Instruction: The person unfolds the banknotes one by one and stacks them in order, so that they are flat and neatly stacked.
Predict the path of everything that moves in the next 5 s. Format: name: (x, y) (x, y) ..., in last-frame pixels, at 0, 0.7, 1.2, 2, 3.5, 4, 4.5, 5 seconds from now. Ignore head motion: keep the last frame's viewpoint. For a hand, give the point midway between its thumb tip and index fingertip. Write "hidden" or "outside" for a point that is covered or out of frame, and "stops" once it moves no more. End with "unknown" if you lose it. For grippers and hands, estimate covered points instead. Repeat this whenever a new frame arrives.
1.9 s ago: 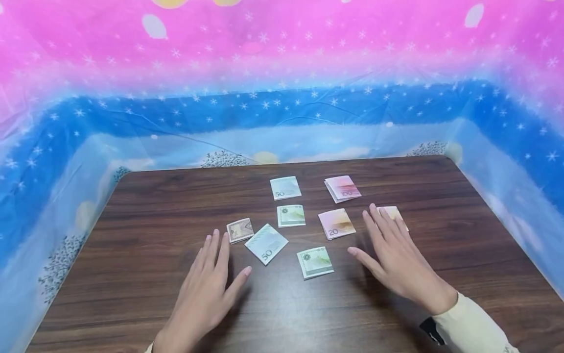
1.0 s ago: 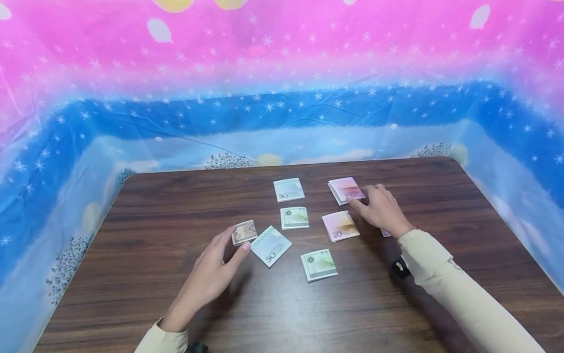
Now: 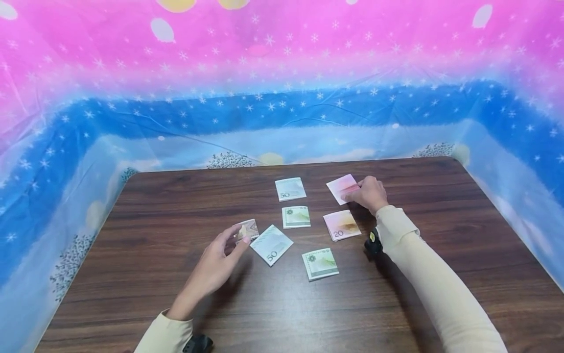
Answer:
pink 100 banknote: (344, 189) (351, 185) (354, 190) (322, 243) (307, 266) (308, 276) (307, 278) (313, 282)
left hand: (242, 228) (248, 229) (264, 235) (283, 242) (300, 257) (304, 263) (300, 265) (286, 266)
right hand: (341, 195) (356, 185) (358, 192) (331, 245) (305, 265) (300, 273) (302, 274) (320, 270)

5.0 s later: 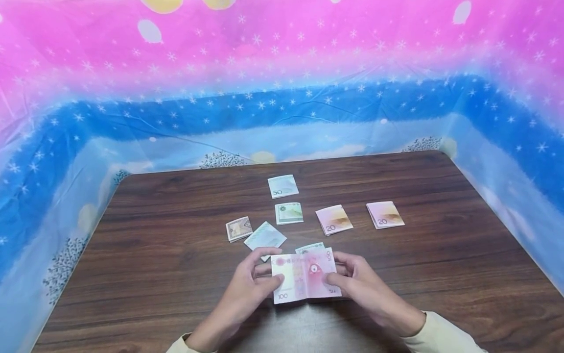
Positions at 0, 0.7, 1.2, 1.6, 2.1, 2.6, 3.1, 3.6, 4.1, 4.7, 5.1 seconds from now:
pink 100 banknote: (305, 276) (310, 297) stops
pale green 50 banknote: (265, 238) (265, 238) (265, 238) (265, 238) (265, 238) (265, 238) (265, 238) (267, 237) (273, 238) (284, 234) (283, 240)
left hand: (279, 260) (279, 282) (278, 286) (277, 284) (270, 267) (259, 255) (268, 260) (269, 261) (271, 259) (258, 237) (263, 238)
right hand: (312, 264) (318, 279) (320, 281) (322, 278) (326, 243) (302, 227) (283, 228) (278, 228) (279, 230) (292, 227) (292, 235)

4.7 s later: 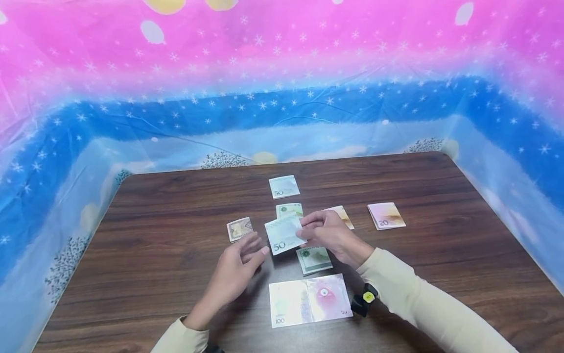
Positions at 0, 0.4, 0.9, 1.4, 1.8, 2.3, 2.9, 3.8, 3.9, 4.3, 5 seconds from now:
pale green 50 banknote: (285, 234) (283, 241) (286, 242) (291, 244) (292, 245) (298, 251) (304, 259) (310, 300) stops
left hand: (259, 237) (264, 239) (272, 236) (282, 234) (286, 239) (285, 244) (274, 251) (282, 289) (282, 291) (280, 292) (263, 239)
right hand: (293, 227) (293, 236) (291, 241) (288, 245) (286, 248) (299, 249) (316, 250) (324, 280) (324, 281) (324, 283) (321, 237)

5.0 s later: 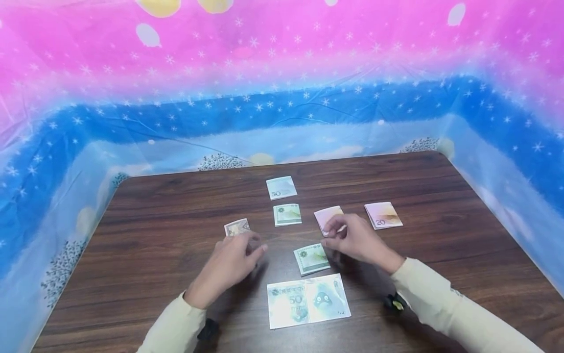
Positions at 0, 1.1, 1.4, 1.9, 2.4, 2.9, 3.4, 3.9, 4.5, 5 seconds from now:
pale green 50 banknote: (281, 187) (281, 187) (281, 185) (284, 188) (279, 192) (281, 219) (286, 232) (293, 241) (300, 242) (303, 246)
left hand: (260, 240) (272, 200) (272, 201) (272, 204) (260, 199) (265, 219) (275, 227) (289, 233) (286, 234) (276, 237)
right hand: (318, 237) (293, 187) (292, 184) (288, 189) (288, 193) (293, 218) (293, 235) (288, 240) (301, 240) (309, 240)

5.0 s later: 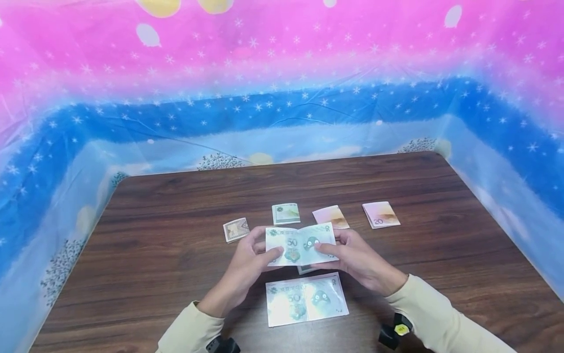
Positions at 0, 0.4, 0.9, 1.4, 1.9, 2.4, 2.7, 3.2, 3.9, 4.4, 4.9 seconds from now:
pale green 50 banknote: (301, 245) (302, 258) (303, 280) (305, 297) stops
pink-brown 20 banknote: (330, 216) (330, 216) (330, 216) (330, 216) (330, 216) (330, 216) (327, 219) (324, 218) (325, 219) (323, 222) (305, 239)
left hand: (275, 236) (275, 247) (277, 270) (279, 287) (275, 290) (270, 263) (271, 261) (270, 261) (269, 253) (270, 239) (276, 237)
right hand: (307, 239) (314, 247) (321, 261) (322, 279) (324, 281) (330, 236) (330, 215) (325, 213) (330, 209) (329, 209) (313, 223)

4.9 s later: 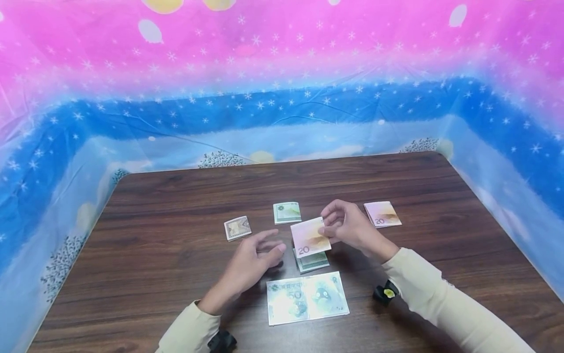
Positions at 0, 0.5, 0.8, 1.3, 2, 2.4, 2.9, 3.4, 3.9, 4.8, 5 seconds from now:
pink-brown 20 banknote: (310, 237) (298, 246) (297, 244) (294, 240) (293, 244) (295, 247) (301, 253) (301, 265) (304, 284) (307, 298) (307, 298)
left hand: (277, 236) (280, 241) (280, 238) (286, 234) (286, 236) (277, 238) (271, 244) (270, 254) (273, 273) (273, 286) (273, 282)
right hand: (314, 222) (304, 231) (300, 236) (291, 239) (290, 243) (303, 243) (310, 246) (315, 253) (318, 268) (319, 281) (320, 277)

